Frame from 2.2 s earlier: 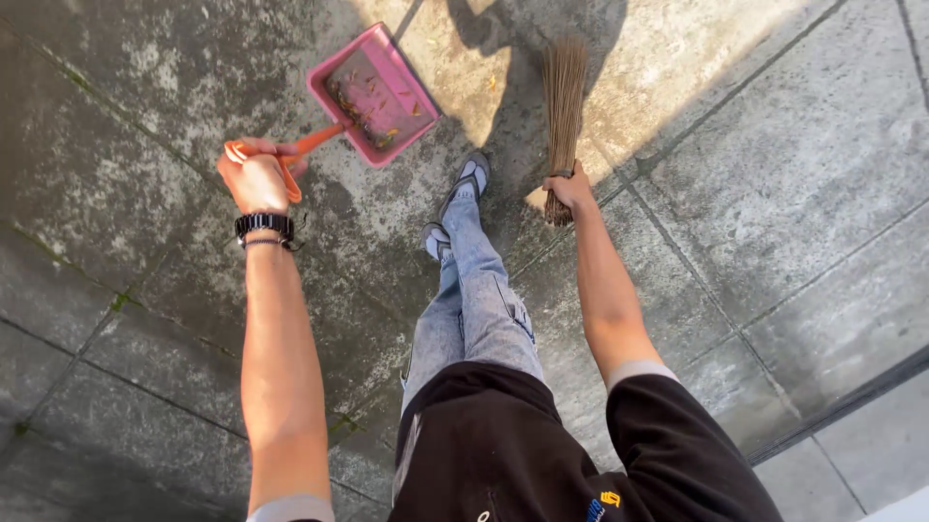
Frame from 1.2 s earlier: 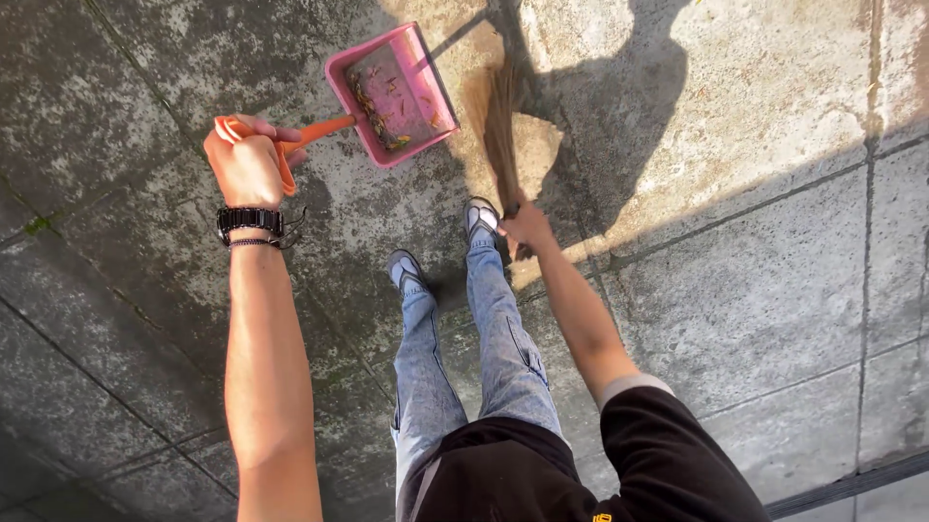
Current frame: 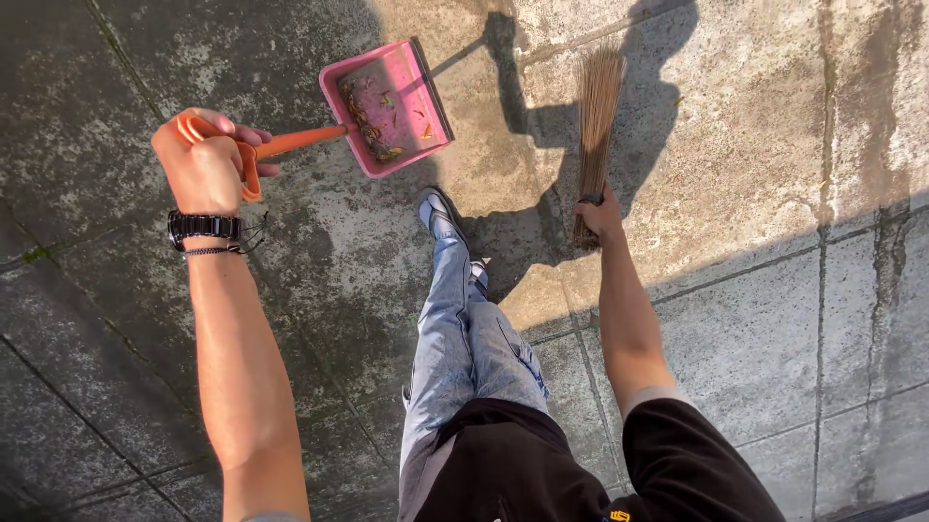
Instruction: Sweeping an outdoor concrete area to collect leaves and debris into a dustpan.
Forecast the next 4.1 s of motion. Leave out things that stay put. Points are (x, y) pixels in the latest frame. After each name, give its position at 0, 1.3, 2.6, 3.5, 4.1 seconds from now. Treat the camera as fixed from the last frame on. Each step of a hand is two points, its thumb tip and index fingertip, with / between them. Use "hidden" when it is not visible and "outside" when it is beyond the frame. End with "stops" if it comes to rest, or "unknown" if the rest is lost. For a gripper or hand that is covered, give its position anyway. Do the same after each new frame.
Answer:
pink dustpan with long orange handle: (382, 112) outside outside outside outside
brown stick hand broom: (595, 145) outside outside outside outside
left hand: (220, 150)/(226, 127) outside outside outside outside
right hand: (572, 205)/(601, 176) (596, 67)/(628, 37) outside outside outside

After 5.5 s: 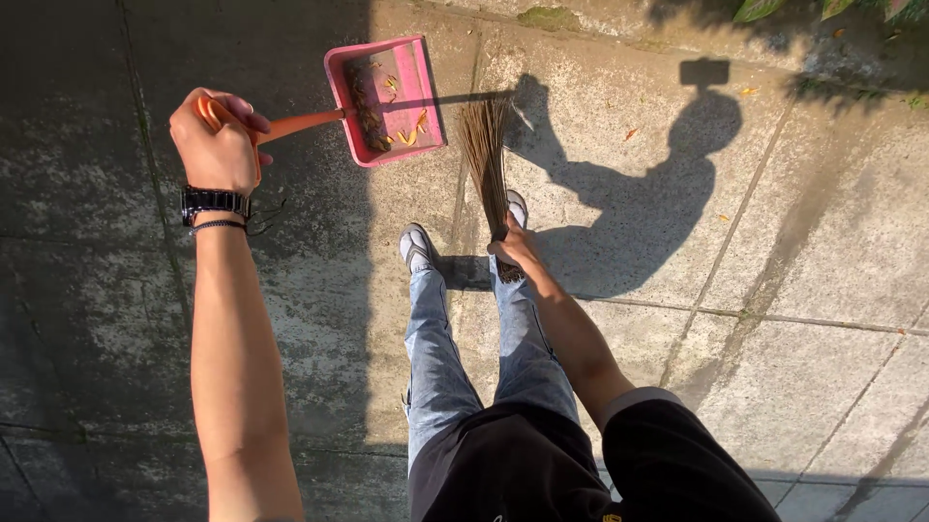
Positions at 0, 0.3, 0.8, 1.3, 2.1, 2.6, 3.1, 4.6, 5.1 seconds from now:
pink dustpan with long orange handle: (380, 103) (335, 108) (294, 102) (314, 87) (548, 104) (595, 81) (595, 69) (571, 243) (591, 360)
brown stick hand broom: (491, 180) (506, 155) (460, 156) (441, 178) (667, 228) (610, 192) (593, 164) (529, 281) (604, 421)
left hand: (225, 125)/(243, 111) (252, 110)/(238, 98) (200, 94)/(168, 77) (168, 106)/(182, 85) (420, 58)/(435, 50) (467, 32)/(489, 19) (463, 34)/(484, 20) (476, 172)/(495, 176) (500, 315)/(514, 323)
right hand: (510, 240)/(517, 208) (494, 225)/(528, 185) (454, 239)/(485, 194) (436, 264)/(468, 223) (624, 277)/(646, 261) (597, 277)/(617, 238) (571, 243)/(600, 204) (493, 344)/(524, 320) (562, 445)/(583, 438)

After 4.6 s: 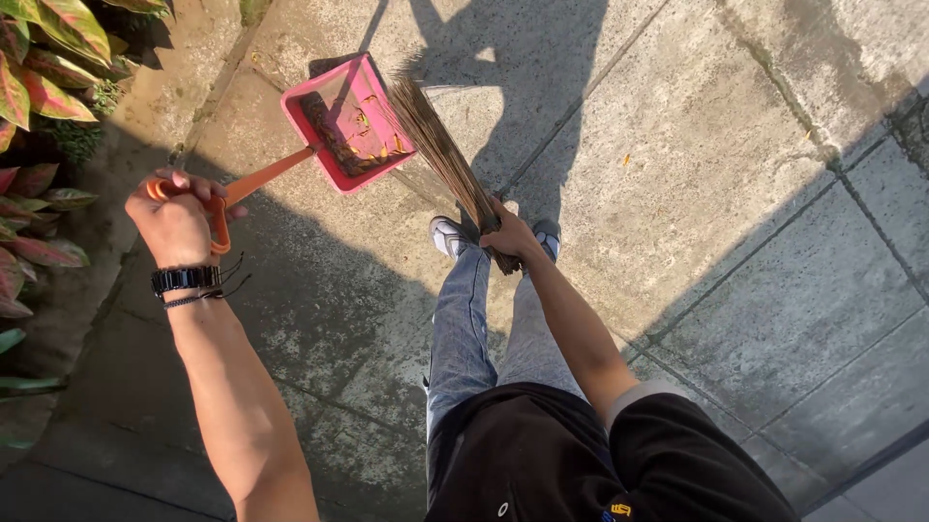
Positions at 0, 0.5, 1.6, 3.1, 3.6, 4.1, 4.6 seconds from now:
pink dustpan with long orange handle: (345, 126) (518, 168) (598, 303) (651, 365) (679, 403) (738, 403) (757, 429)
brown stick hand broom: (451, 170) (682, 176) (622, 263) (675, 244) (693, 295) (734, 289) (817, 347)
left hand: (187, 192)/(185, 179) (357, 243)/(364, 237) (518, 369)/(525, 362) (606, 477)/(611, 474) (641, 498)/(647, 500) (695, 484)/(700, 482) (739, 487)/(742, 485)
right hand: (484, 243)/(494, 196) (665, 238)/(687, 209) (664, 316)/(658, 275) (728, 287)/(717, 245) (761, 326)/(745, 289) (769, 326)/(759, 303) (860, 367)/(852, 357)

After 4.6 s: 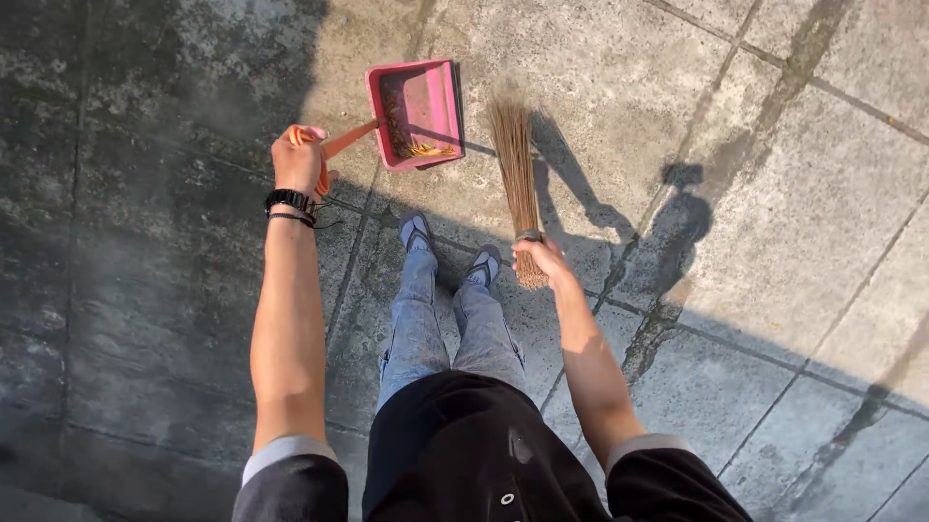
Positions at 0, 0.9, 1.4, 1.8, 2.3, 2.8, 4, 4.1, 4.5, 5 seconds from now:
pink dustpan with long orange handle: (412, 116) (275, 112) outside outside outside outside outside outside outside outside
brown stick hand broom: (520, 188) (405, 138) outside outside outside outside outside outside outside outside
left hand: (313, 140)/(320, 134) (264, 196)/(255, 186) outside outside outside outside outside outside outside outside
right hand: (514, 245)/(518, 242) (427, 181)/(428, 188) outside outside outside outside outside outside outside outside

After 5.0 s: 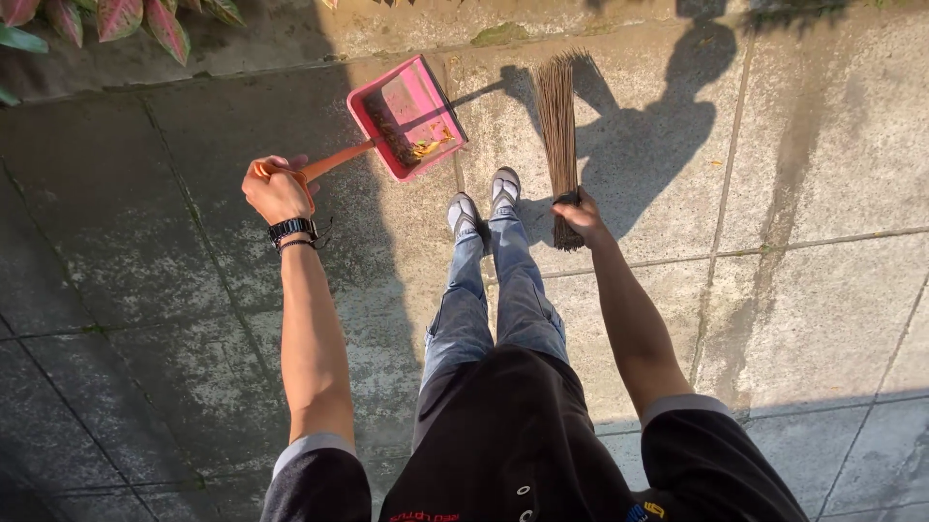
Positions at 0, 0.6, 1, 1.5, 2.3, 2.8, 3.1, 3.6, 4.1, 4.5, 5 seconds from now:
pink dustpan with long orange handle: (405, 120) (379, 94) (401, 102) (528, 133) (787, 124) (871, 4) outside outside outside outside outside
brown stick hand broom: (560, 149) (451, 141) (490, 142) (566, 171) (766, 226) (837, 138) (867, 89) outside (871, 1) outside (888, 62)
left hand: (276, 170)/(286, 161) (298, 156)/(309, 147) (304, 168)/(313, 158) (399, 151)/(412, 147) (686, 74)/(697, 68) outside outside outside outside outside outside
right hand: (552, 206)/(557, 198) (471, 198)/(478, 183) (492, 203)/(501, 186) (544, 212)/(541, 210) (731, 267)/(727, 260) (802, 192)/(797, 183) (832, 153)/(827, 141) (912, 78)/outside (889, 80)/(889, 50) (875, 57)/(885, 27) (866, 131)/(871, 118)

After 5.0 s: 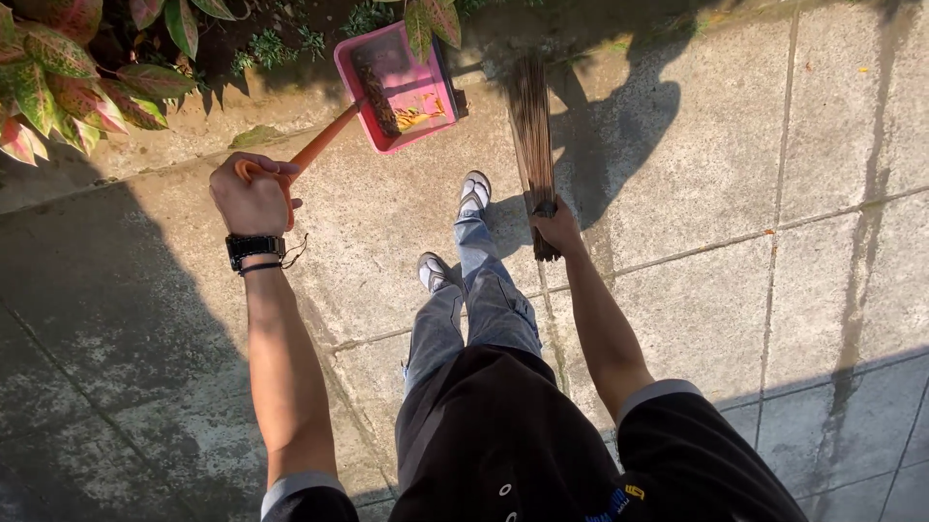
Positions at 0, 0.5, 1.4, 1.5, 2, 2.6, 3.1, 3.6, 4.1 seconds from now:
pink dustpan with long orange handle: (395, 88) (382, 213) (378, 219) (381, 228) (460, 275) (517, 310) (620, 368) (640, 395) (653, 417)
brown stick hand broom: (537, 155) (535, 188) (461, 220) (454, 230) (566, 296) (521, 326) (630, 388) (588, 374) (643, 437)
left hand: (262, 178)/(278, 169) (267, 288)/(279, 271) (278, 275)/(291, 260) (281, 289)/(297, 273) (346, 296)/(360, 293) (430, 317)/(445, 310) (537, 359)/(548, 359) (585, 403)/(592, 400) (586, 421)/(598, 416)
right hand: (532, 220)/(545, 202) (537, 248)/(548, 229) (471, 277)/(487, 242) (472, 293)/(485, 258) (542, 338)/(560, 322) (500, 383)/(514, 362) (597, 425)/(610, 416) (575, 430)/(587, 405) (620, 465)/(612, 456)

